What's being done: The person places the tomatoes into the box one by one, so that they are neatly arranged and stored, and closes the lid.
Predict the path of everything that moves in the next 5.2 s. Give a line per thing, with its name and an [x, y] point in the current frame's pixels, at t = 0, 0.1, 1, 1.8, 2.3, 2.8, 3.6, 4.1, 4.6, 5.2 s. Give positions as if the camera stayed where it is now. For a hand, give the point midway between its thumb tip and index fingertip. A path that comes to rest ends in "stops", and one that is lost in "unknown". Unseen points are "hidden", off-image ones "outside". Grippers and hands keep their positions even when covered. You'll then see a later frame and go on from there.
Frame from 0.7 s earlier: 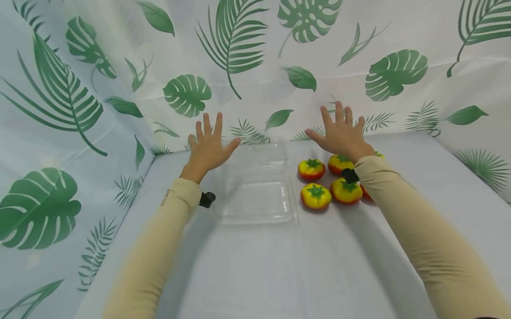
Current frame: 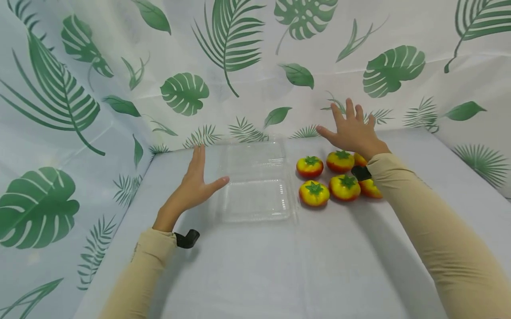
yellow-red tomato: [361, 160] [361, 160] [361, 160] [361, 160] [367, 158] [370, 153] [341, 140] [312, 139] [278, 146] [242, 159]
left hand: [224, 160] [226, 167] [236, 193] [235, 194] unknown
right hand: [334, 117] [336, 118] [365, 135] [376, 157] [380, 156] [384, 152] [350, 138] [323, 137] [289, 145] [250, 158]

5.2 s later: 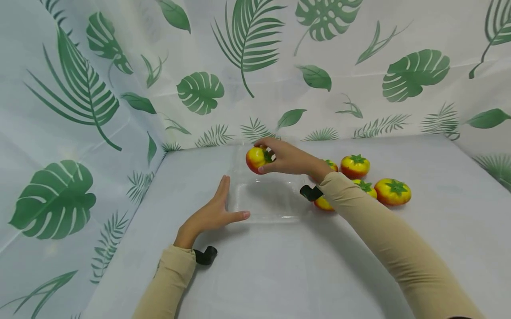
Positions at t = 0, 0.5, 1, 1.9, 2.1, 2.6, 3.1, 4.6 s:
yellow-red tomato: [259, 159] [247, 174] [245, 180] stops
right hand: [265, 159] [254, 173] [251, 180] [248, 180] [248, 178] [254, 171] [270, 165] [358, 170]

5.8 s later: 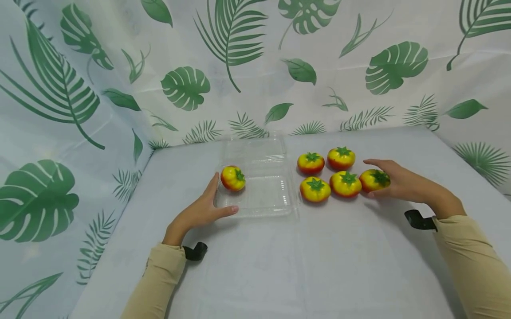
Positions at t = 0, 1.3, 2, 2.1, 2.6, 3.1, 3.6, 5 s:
yellow-red tomato: [374, 182] [384, 172] [370, 162] [366, 163] [343, 168] [314, 171] [279, 175] [233, 194]
right hand: [372, 179] [383, 173] [370, 163] [366, 163] [348, 166] [319, 171] [284, 175] [238, 193]

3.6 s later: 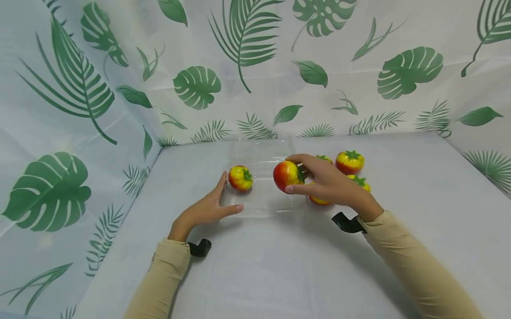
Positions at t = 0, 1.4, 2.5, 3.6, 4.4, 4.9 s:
yellow-red tomato: [289, 176] [241, 194] stops
right hand: [294, 176] [246, 193] [245, 193] [255, 185] [292, 154] [328, 136]

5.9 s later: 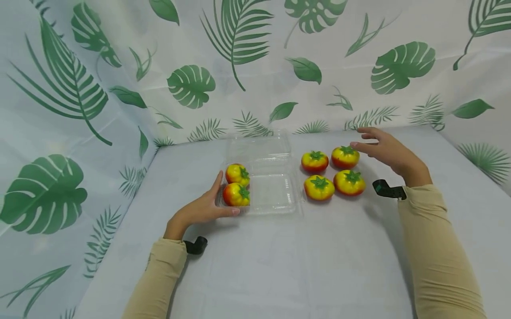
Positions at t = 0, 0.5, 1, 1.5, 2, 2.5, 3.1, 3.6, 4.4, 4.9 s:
yellow-red tomato: [345, 158] [345, 158] [343, 158] [347, 157] [347, 144] [332, 141] [309, 142] [292, 145] [267, 155] [260, 166]
right hand: [362, 138] [353, 151] [350, 157] [354, 156] [355, 142] [340, 140] [319, 142] [301, 144] [275, 155] [268, 167]

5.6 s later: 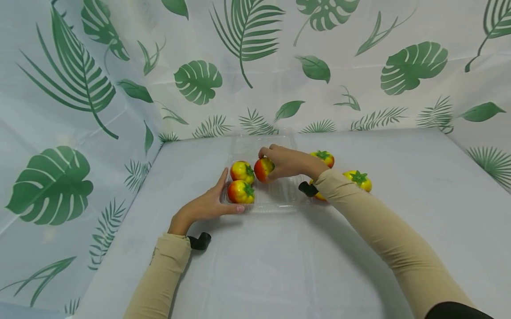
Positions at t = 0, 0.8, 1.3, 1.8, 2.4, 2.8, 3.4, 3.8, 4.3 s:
right hand: [271, 171] [270, 172] [271, 171] [277, 166] [296, 159] [317, 160] [345, 169] [353, 177] [354, 184]

